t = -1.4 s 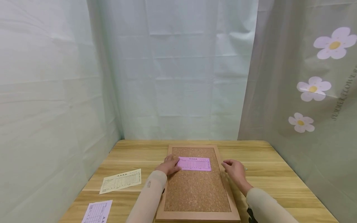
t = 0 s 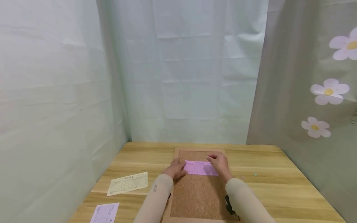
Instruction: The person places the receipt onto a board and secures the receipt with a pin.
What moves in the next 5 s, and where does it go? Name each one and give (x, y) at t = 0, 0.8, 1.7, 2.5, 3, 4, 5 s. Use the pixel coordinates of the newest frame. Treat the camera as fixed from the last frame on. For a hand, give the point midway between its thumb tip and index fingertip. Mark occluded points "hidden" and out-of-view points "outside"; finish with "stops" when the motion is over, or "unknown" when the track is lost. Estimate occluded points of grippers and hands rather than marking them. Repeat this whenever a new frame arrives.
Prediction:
dark blue push pin: (207, 157) (201, 157) (200, 160) stops
right hand: (201, 158) (195, 159) (195, 162) stops

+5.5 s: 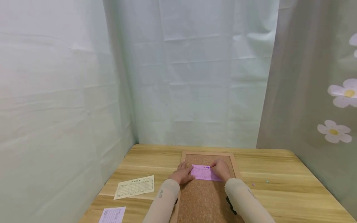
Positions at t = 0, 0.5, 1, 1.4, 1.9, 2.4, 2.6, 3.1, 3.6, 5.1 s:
left hand: (187, 172) (187, 171) (186, 172) (182, 175) (179, 171) (174, 173) (171, 172) (153, 169) (132, 168) (108, 181)
right hand: (206, 170) (212, 171) (219, 171) (226, 172) (230, 178) (229, 188) (230, 192) stops

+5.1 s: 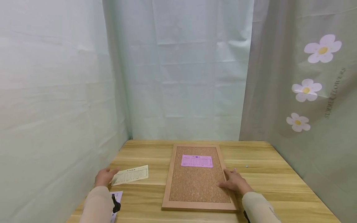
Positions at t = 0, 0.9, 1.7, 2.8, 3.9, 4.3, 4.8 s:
left hand: (106, 170) (106, 178) (106, 180) (108, 181) (108, 177) (109, 178) (110, 179)

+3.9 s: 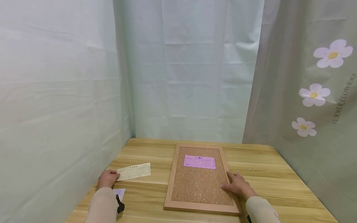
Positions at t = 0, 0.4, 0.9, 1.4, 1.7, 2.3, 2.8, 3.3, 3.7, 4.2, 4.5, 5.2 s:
yellow receipt: (134, 172) (135, 172) (135, 172) (135, 171) (135, 170) (135, 169) (136, 166) (139, 161) (142, 157) (149, 155) (152, 155) (165, 156)
left hand: (110, 174) (111, 175) (112, 177) (113, 174) (111, 174) (112, 174) (113, 170) (116, 166) (120, 163) (127, 161) (130, 160) (143, 159)

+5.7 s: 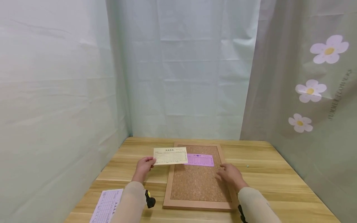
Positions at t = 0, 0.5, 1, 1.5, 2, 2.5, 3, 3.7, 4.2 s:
yellow receipt: (170, 155) (178, 157) (185, 158) (191, 159) (195, 160) (197, 163) (198, 166) (199, 170) (200, 171)
left hand: (149, 160) (157, 160) (163, 161) (170, 161) (173, 163) (175, 165) (176, 169) (178, 172) (177, 174)
right hand: (213, 170) (207, 165) (202, 163) (201, 163) (205, 165) (208, 168) (211, 172) (213, 175) (213, 176)

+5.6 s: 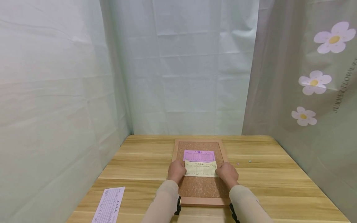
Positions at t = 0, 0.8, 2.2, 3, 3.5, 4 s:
right hand: (214, 174) (217, 172) (218, 171) (221, 168) (228, 162) (238, 159)

